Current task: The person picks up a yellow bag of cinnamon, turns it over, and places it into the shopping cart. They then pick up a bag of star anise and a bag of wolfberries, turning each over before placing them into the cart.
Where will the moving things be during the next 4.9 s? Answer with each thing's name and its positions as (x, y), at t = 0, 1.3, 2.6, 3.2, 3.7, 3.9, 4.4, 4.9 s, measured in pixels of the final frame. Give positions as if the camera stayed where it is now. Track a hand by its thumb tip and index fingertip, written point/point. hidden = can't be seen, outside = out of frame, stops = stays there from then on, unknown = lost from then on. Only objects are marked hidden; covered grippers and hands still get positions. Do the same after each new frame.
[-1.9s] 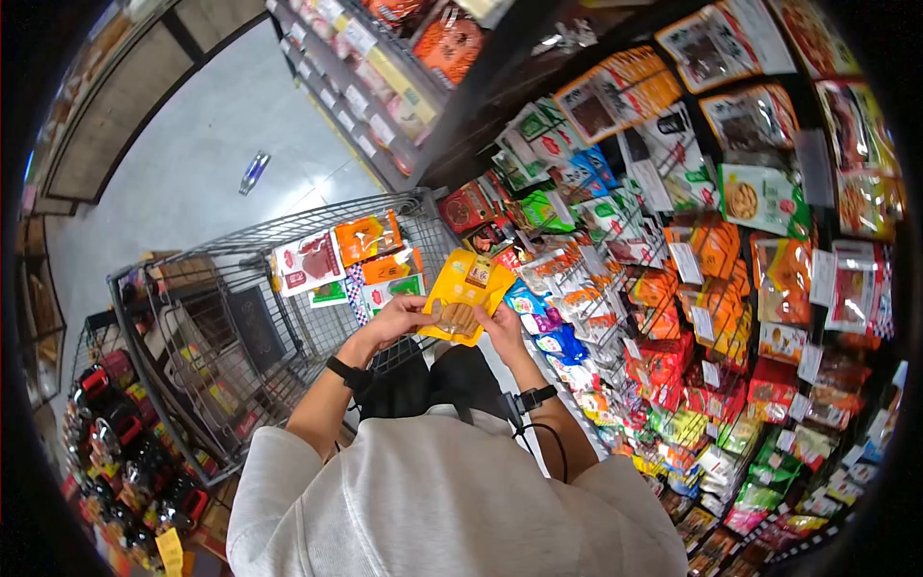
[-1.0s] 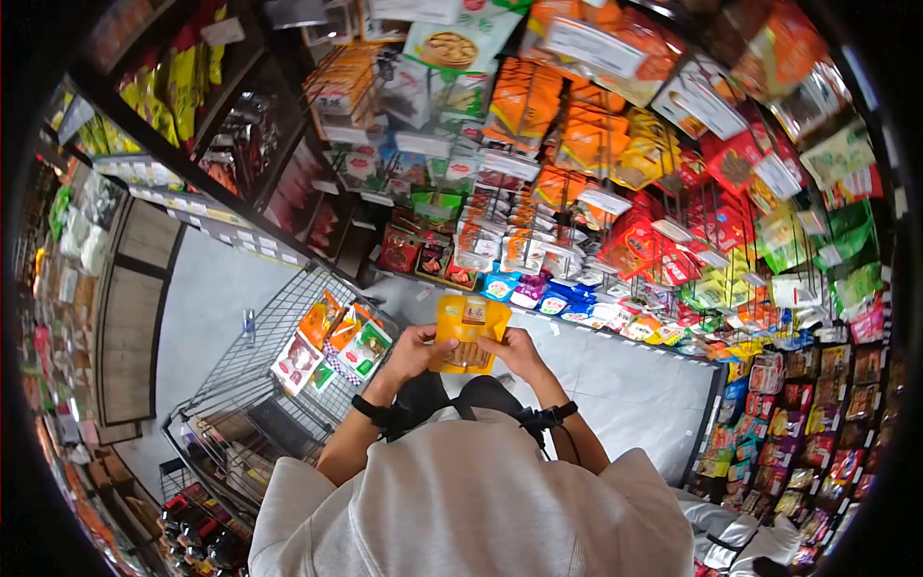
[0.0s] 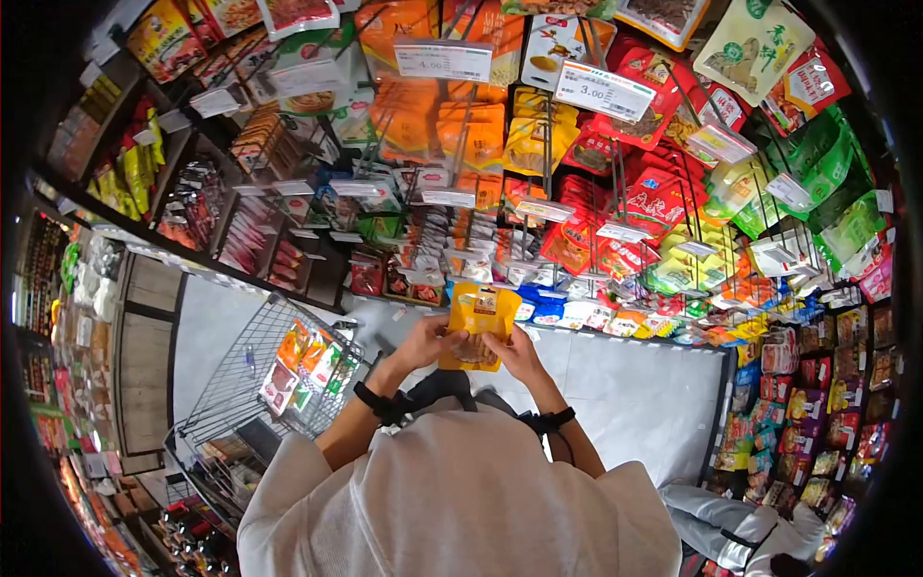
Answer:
yellow spice bag with clear window: (479, 327) (530, 221) (528, 166) stops
left hand: (464, 334)/(465, 328) (508, 229)/(506, 217) (517, 287)/(509, 285) (387, 347)/(393, 347) (310, 430)/(317, 426) (293, 448)/(299, 444) (302, 469)/(303, 463) (284, 453)/(287, 450)
right hand: (486, 337)/(488, 326) (534, 232)/(535, 228) (549, 231)/(547, 241) (508, 301)/(509, 299) (422, 365)/(425, 362) (387, 369)/(392, 365) (336, 379)/(338, 377) (325, 373)/(325, 361)

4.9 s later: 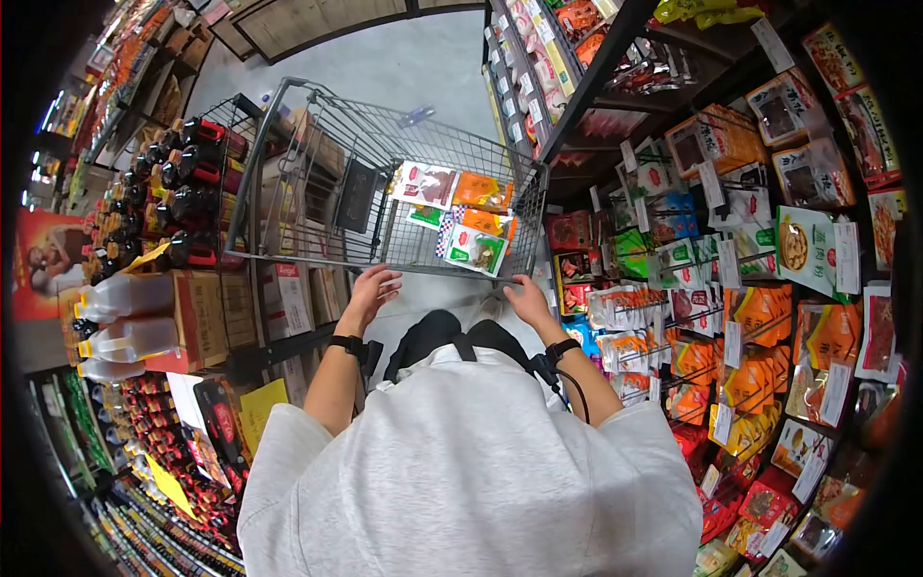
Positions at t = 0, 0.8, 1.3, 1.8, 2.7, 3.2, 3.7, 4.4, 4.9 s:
orange cinnamon bag: (482, 192) (482, 192) (482, 192) (484, 189) (493, 193) (529, 243) (581, 365) (625, 424) (695, 407)
left hand: (388, 272)/(387, 265) (412, 196)/(414, 200) (461, 178)/(464, 185) (469, 187)/(466, 192) (490, 187)/(487, 185) (523, 212)/(533, 212) (565, 366)/(579, 355) (609, 430)/(609, 420) (685, 408)/(685, 402)
right hand: (506, 288)/(514, 278) (498, 283)/(515, 275) (465, 291)/(489, 283) (474, 277)/(484, 273) (483, 290)/(489, 284) (518, 273)/(542, 269) (567, 380)/(574, 375) (607, 438)/(615, 432) (676, 417)/(683, 415)

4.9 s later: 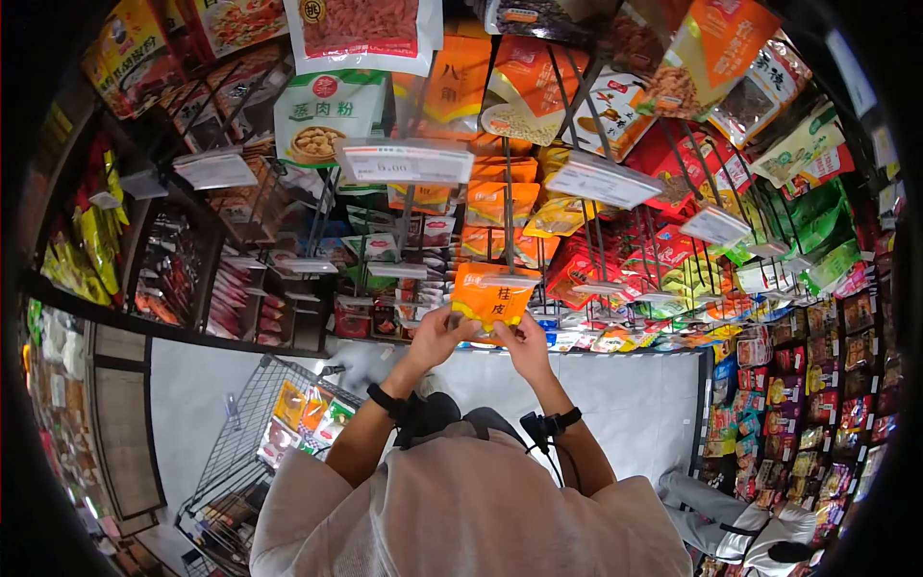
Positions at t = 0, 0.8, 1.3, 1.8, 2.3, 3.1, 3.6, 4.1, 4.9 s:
orange cinnamon bag: (490, 300) (493, 285) (502, 252) (303, 355) stops
left hand: (478, 326)/(476, 317) (483, 316)/(479, 306) (476, 321)/(451, 283) (440, 356)/(427, 335) (431, 401)/(421, 392) (376, 448)/(374, 442) (308, 476)/(310, 473) (327, 480)/(322, 481) (331, 475)/(328, 483)
right hand: (497, 326)/(501, 310) (502, 317)/(505, 303) (506, 276)/(511, 265) (504, 247)/(499, 252) (482, 320)/(477, 318) (409, 440)/(400, 435) (325, 459)/(330, 456) (280, 438)/(286, 437) (295, 406)/(301, 397)

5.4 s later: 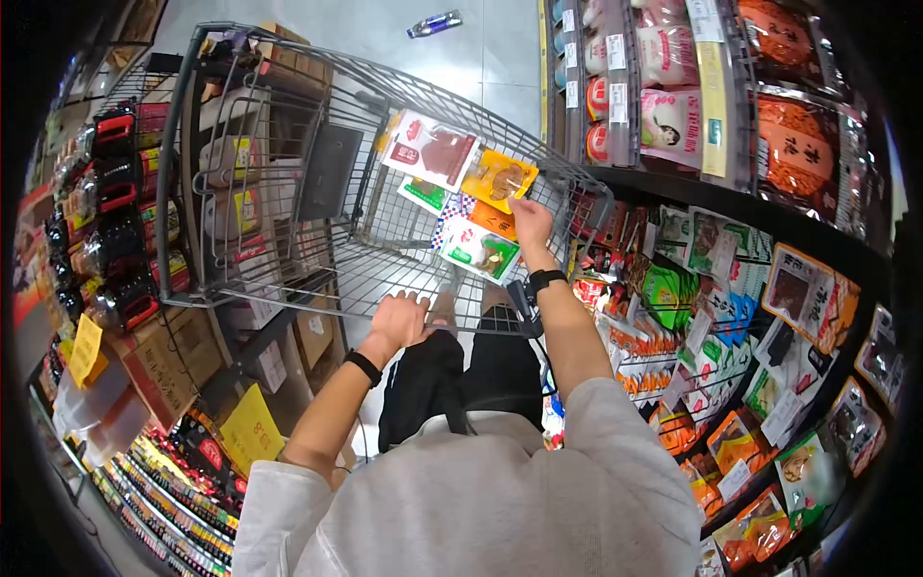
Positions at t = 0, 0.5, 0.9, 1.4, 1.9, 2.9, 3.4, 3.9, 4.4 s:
yellow spice bag with clear window: (499, 179) (511, 244) (533, 320) (577, 406) (579, 492) (601, 532) (625, 541) (638, 536) (669, 523)
left hand: (441, 325)/(421, 307) (437, 345)/(416, 313) (507, 322)/(517, 318) (550, 420)/(553, 404) (577, 500)/(574, 488) (603, 540)/(614, 534) (632, 543)/(639, 537) (636, 539)/(652, 532) (624, 535)/(643, 519)
right hand: (512, 198)/(517, 204) (529, 263)/(542, 242) (528, 384)/(546, 352) (575, 444)/(583, 422) (567, 494)/(571, 489) (571, 523)/(575, 514) (603, 532)/(607, 524) (611, 528)/(613, 521) (643, 520)/(639, 510)

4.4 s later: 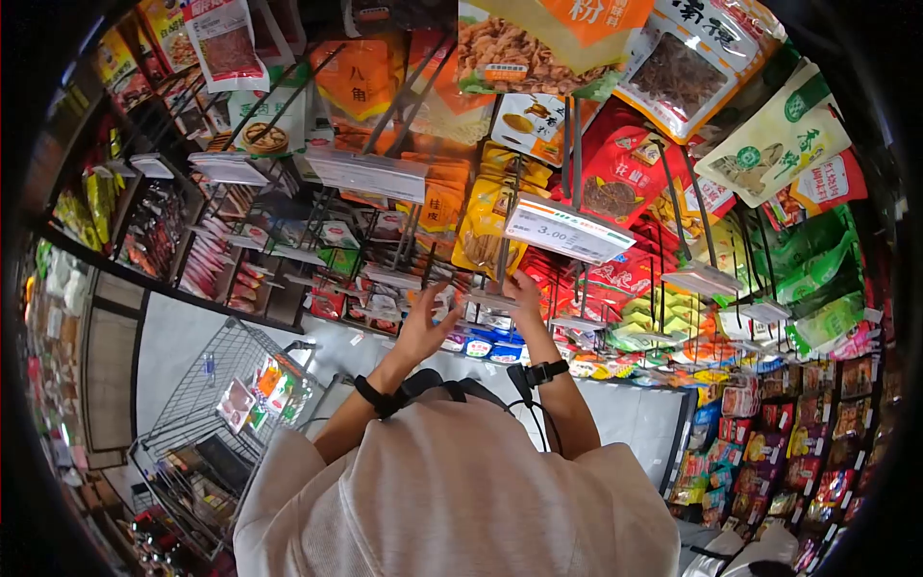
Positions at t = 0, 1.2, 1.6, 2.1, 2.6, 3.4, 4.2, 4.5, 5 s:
white and green spice bag: (288, 397) (288, 397) (288, 397) (288, 397) (288, 397) (288, 397) (288, 401) (295, 403) (233, 406)
left hand: (460, 312)/(443, 284) (420, 388)/(416, 375) (340, 437)/(336, 428) (258, 489)/(255, 483) (247, 479)/(245, 475) (261, 455)/(257, 457) (248, 454)/(247, 452) (245, 454)/(244, 452) (219, 431)/(222, 429)
right hand: (500, 269)/(494, 275) (467, 355)/(468, 356) (388, 400)/(391, 399) (280, 437)/(283, 433) (266, 440)/(265, 433) (263, 396)/(263, 382) (267, 401)/(270, 389) (277, 400)/(279, 391) (213, 405)/(219, 407)

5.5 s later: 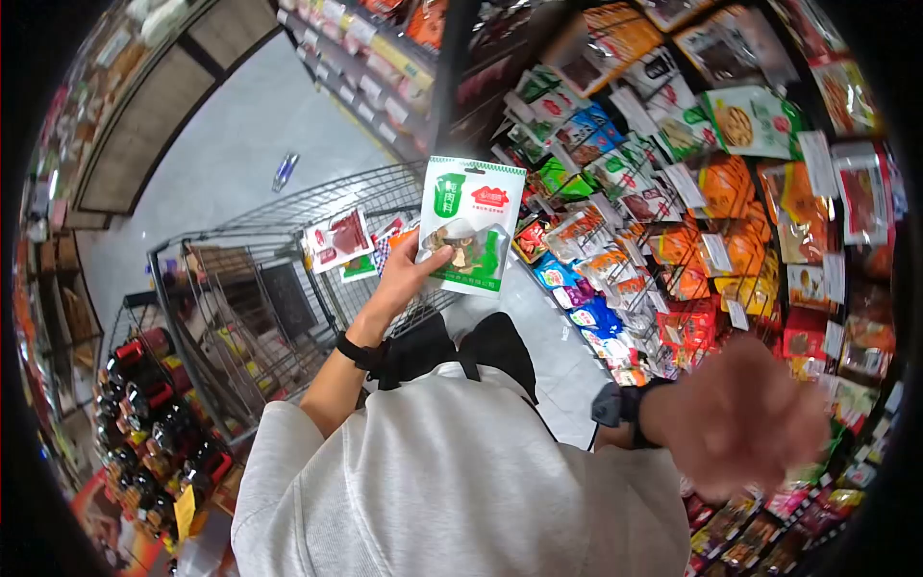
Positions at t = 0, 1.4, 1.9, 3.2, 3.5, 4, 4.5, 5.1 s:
white and green spice bag: (469, 224) (680, 351) (702, 343) (646, 330) (626, 341) (604, 309) (520, 271) (536, 252)
left hand: (450, 250)/(448, 232) (678, 367)/(675, 355) (684, 343)/(685, 333) (635, 353)/(637, 334) (617, 371)/(619, 349) (598, 339)/(596, 321) (502, 275)/(498, 279) (532, 249)/(524, 234)
right hand: (743, 394)/(774, 359) outside (733, 375)/(735, 378) (665, 353)/(664, 344) (646, 365)/(643, 356) (639, 332)/(640, 320) (550, 282)/(559, 265) (545, 276)/(553, 273)

